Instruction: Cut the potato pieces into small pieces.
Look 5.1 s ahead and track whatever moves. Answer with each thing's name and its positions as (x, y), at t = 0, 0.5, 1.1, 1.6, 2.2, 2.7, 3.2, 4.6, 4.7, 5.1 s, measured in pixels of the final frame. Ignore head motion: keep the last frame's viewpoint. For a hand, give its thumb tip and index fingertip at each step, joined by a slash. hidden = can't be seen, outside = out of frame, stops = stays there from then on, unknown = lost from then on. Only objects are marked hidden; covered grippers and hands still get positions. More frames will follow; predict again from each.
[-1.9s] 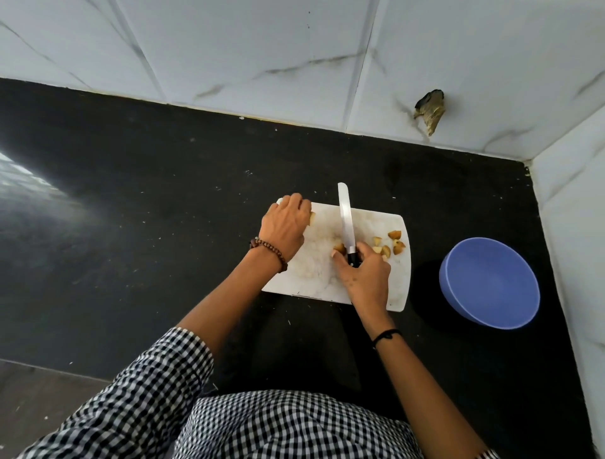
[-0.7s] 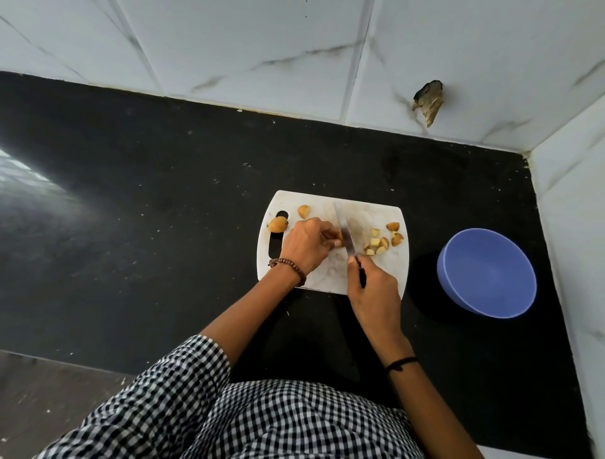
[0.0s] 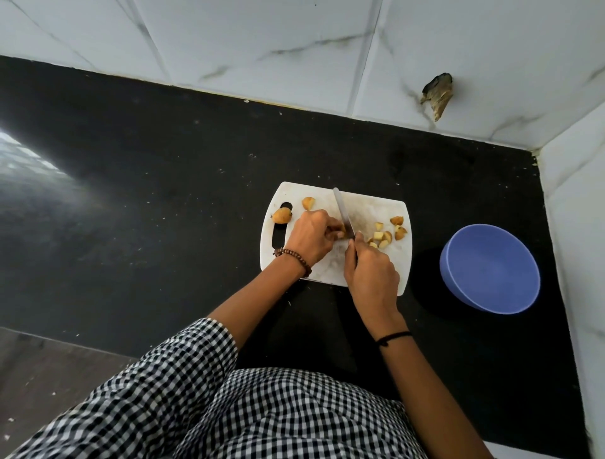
black-handled kitchen knife: (349, 230) (343, 224) (354, 261) (369, 282) (374, 253) (366, 238) (357, 240) (355, 237) (354, 237) (351, 226)
left hand: (335, 228)/(341, 224) (336, 230)/(342, 226) (339, 229)/(341, 226) (337, 232)/(339, 227) (349, 228)/(345, 227) (345, 224)/(343, 226) (342, 221)/(344, 222) (340, 227)/(343, 230) stops
right hand: (351, 242)/(359, 233) (344, 233)/(354, 220) (355, 272)/(363, 259) (376, 293)/(374, 295) (376, 261)/(374, 266) (367, 243)/(364, 249) (355, 248)/(353, 256) (355, 247)/(359, 237) (354, 244)/(357, 235) (348, 234)/(351, 228)

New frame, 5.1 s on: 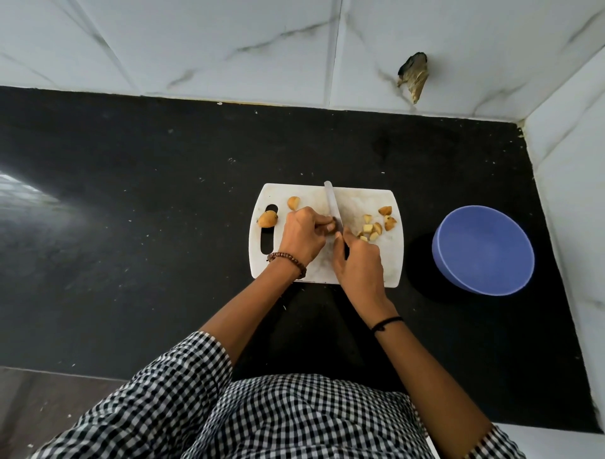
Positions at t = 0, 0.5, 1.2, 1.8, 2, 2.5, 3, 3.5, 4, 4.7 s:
black-handled kitchen knife: (338, 222) (342, 249) (363, 270) (352, 250) (345, 245) (340, 241) (335, 232) (339, 247) (347, 264) (346, 262)
left hand: (328, 225)/(331, 222) (323, 227)/(329, 224) (326, 227)/(329, 222) (327, 228)/(328, 220) (323, 230)/(327, 222) (321, 230)/(326, 222) (319, 230)/(327, 226) (322, 229)/(325, 222) (322, 230)/(328, 227) (331, 239)/(330, 234)
right hand: (336, 232)/(339, 224) (342, 259)/(345, 256) (368, 274)/(373, 274) (352, 259)/(352, 260) (344, 253)/(348, 234) (340, 255)/(350, 232) (334, 250)/(346, 224) (341, 265)/(351, 239) (350, 282)/(358, 256) (353, 301)/(357, 271)

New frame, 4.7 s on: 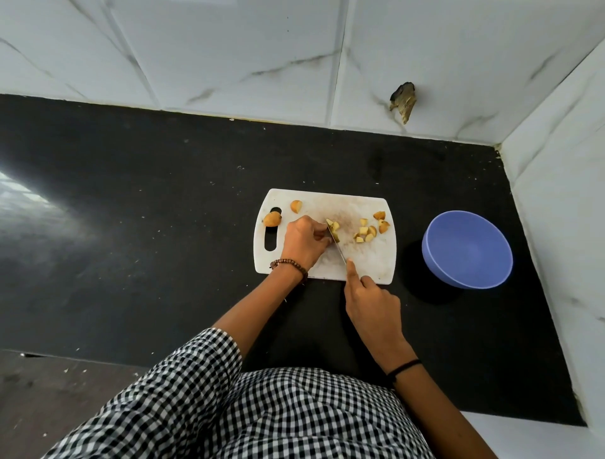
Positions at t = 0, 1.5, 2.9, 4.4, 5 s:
black-handled kitchen knife: (343, 260) (360, 259) (339, 229) (338, 243) (336, 247)
small potato wedge: (332, 232) (359, 224) hidden hidden hidden
small potato wedge: (296, 206) (296, 206) (297, 204) (320, 234) (320, 235)
left hand: (330, 237)/(329, 233) (316, 231)/(317, 220) (298, 200)/(290, 196) (318, 232)/(317, 229) (308, 232)/(317, 231)
right hand: (349, 298)/(354, 268) (362, 267)/(356, 276) (339, 233)/(336, 242) (339, 253)/(341, 262) (334, 257)/(335, 264)

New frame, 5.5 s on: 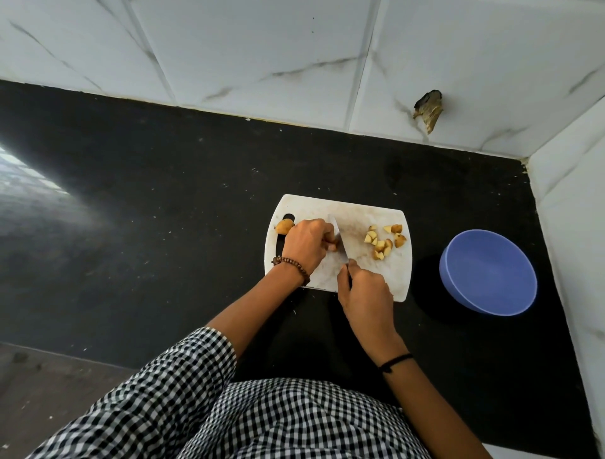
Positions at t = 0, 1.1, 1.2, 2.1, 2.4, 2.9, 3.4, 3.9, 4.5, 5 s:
black-handled kitchen knife: (345, 257) (357, 290) (361, 290) (371, 260) (366, 234) (366, 229) (355, 219) (373, 236) (364, 251) (357, 252)
small potato wedge: (333, 244) (333, 245) (333, 245) (342, 237) (346, 237) (344, 228) (344, 240) stops
left hand: (321, 240)/(330, 240) (321, 242)/(328, 242) (315, 243)/(325, 240) (346, 238)/(344, 233) (343, 238)/(346, 231) (329, 222)/(329, 217) (328, 229)/(327, 220) (346, 246)/(344, 229) (341, 242)/(341, 233) (340, 240)/(339, 235)
right hand: (343, 264)/(345, 271) (360, 297)/(361, 301) (365, 297)/(364, 308) (356, 258)/(360, 270) (354, 232)/(356, 232) (351, 224)/(353, 225) (344, 232)/(354, 228) (366, 243)/(370, 242) (359, 258)/(359, 264) (359, 262)/(358, 260)

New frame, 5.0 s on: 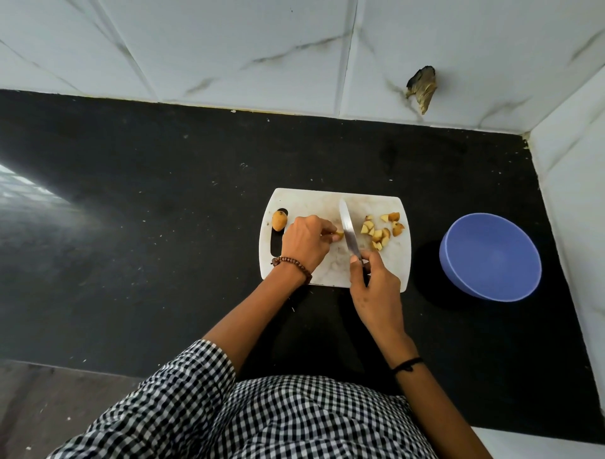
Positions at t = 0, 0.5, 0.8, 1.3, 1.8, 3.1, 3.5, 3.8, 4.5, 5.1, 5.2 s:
black-handled kitchen knife: (354, 245) (350, 248) (346, 247) (339, 238) (341, 249) (370, 259) (363, 252) (364, 250) (357, 243) (351, 242) (351, 241)
left hand: (336, 233)/(334, 228) (332, 233)/(333, 229) (328, 235)/(332, 231) (327, 235)/(333, 231) (326, 233)/(331, 229) (344, 247)/(344, 231) (345, 246)/(344, 234) (345, 242)/(348, 230) (339, 233)/(340, 227) stops
right hand: (356, 256)/(355, 253) (351, 261)/(349, 254) (348, 261)/(354, 246) (338, 257)/(350, 233) (344, 266)/(353, 245) (373, 273)/(371, 276) (367, 265)/(365, 269) (366, 261)/(363, 266) (358, 253)/(356, 262) (351, 254)/(357, 248) (350, 252)/(357, 245)

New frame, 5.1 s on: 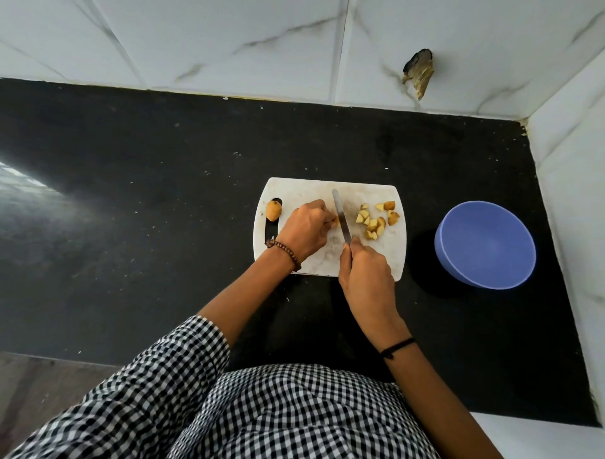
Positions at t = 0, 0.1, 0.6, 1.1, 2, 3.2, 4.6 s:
black-handled kitchen knife: (346, 232) (346, 231) (343, 239) (368, 257) (344, 249) (332, 246) (349, 243)
left hand: (331, 223)/(332, 219) (330, 222)/(333, 219) (330, 223)/(332, 218) (331, 233)/(329, 206) (312, 221)/(316, 214) (301, 219)/(299, 203) (326, 220)/(326, 215)
right hand: (345, 243)/(352, 237) (344, 241)/(351, 234) (343, 255)/(349, 244) (368, 274)/(365, 274) (345, 264)/(344, 269) (336, 264)/(337, 265) (350, 257)/(349, 266)

